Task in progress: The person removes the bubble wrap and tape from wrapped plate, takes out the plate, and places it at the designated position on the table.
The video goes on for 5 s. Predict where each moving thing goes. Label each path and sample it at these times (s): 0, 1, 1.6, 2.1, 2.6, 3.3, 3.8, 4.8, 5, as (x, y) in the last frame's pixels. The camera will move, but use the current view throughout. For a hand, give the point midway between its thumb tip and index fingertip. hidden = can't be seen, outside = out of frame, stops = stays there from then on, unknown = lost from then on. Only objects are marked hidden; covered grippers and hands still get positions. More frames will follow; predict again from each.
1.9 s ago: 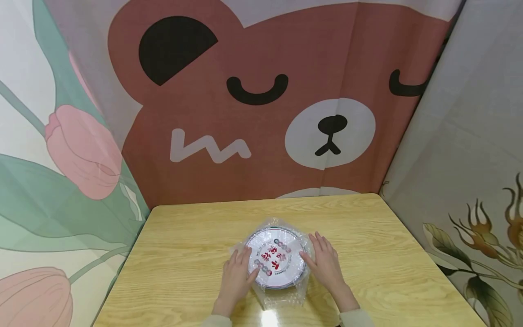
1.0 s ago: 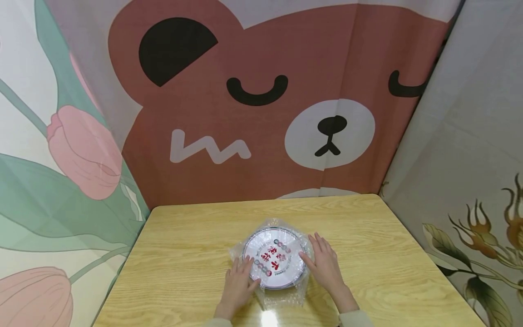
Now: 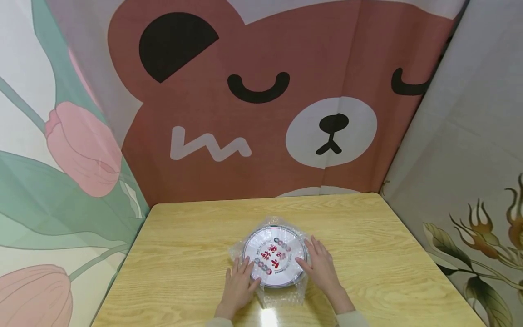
right hand: (304, 250) (296, 254) (288, 258) (285, 261) (282, 263) (279, 264) (278, 263) (281, 264) (282, 263)

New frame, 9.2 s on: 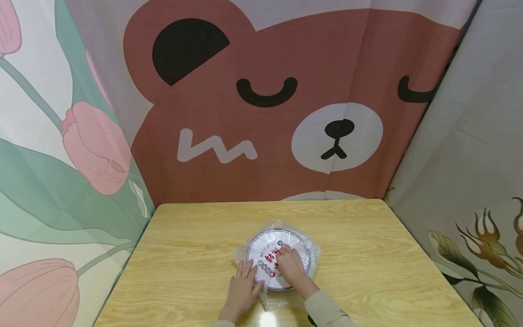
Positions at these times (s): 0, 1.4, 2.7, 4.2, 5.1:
right hand: (283, 262) (289, 266) (291, 266) (300, 270) (308, 266)

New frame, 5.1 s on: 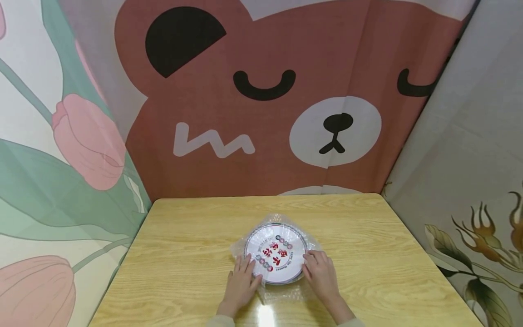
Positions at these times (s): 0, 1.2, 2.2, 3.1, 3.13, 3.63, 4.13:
right hand: (306, 261) (319, 264) (329, 268) (333, 281) stops

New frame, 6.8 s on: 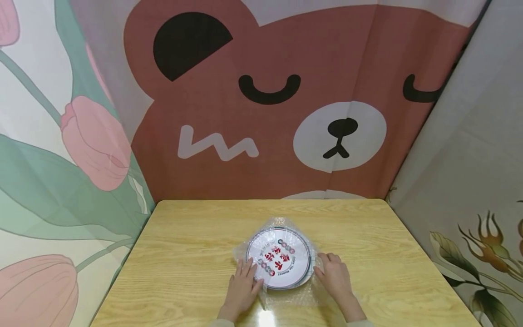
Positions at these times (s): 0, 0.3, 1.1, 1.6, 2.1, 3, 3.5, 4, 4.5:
right hand: (319, 262) (317, 262) (312, 260) (308, 260) (303, 259) (299, 257) (295, 255) (293, 256) (290, 257)

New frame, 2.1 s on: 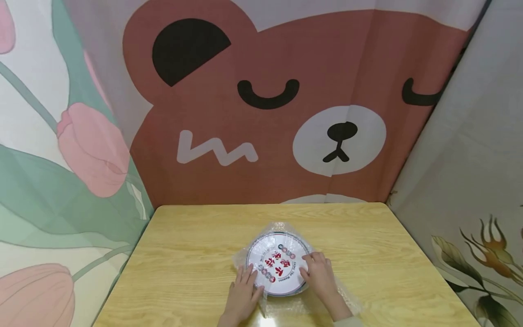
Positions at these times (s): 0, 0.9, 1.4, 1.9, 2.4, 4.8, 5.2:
right hand: (304, 265) (300, 262) (295, 261) (294, 261) (290, 262) (285, 260) (285, 262)

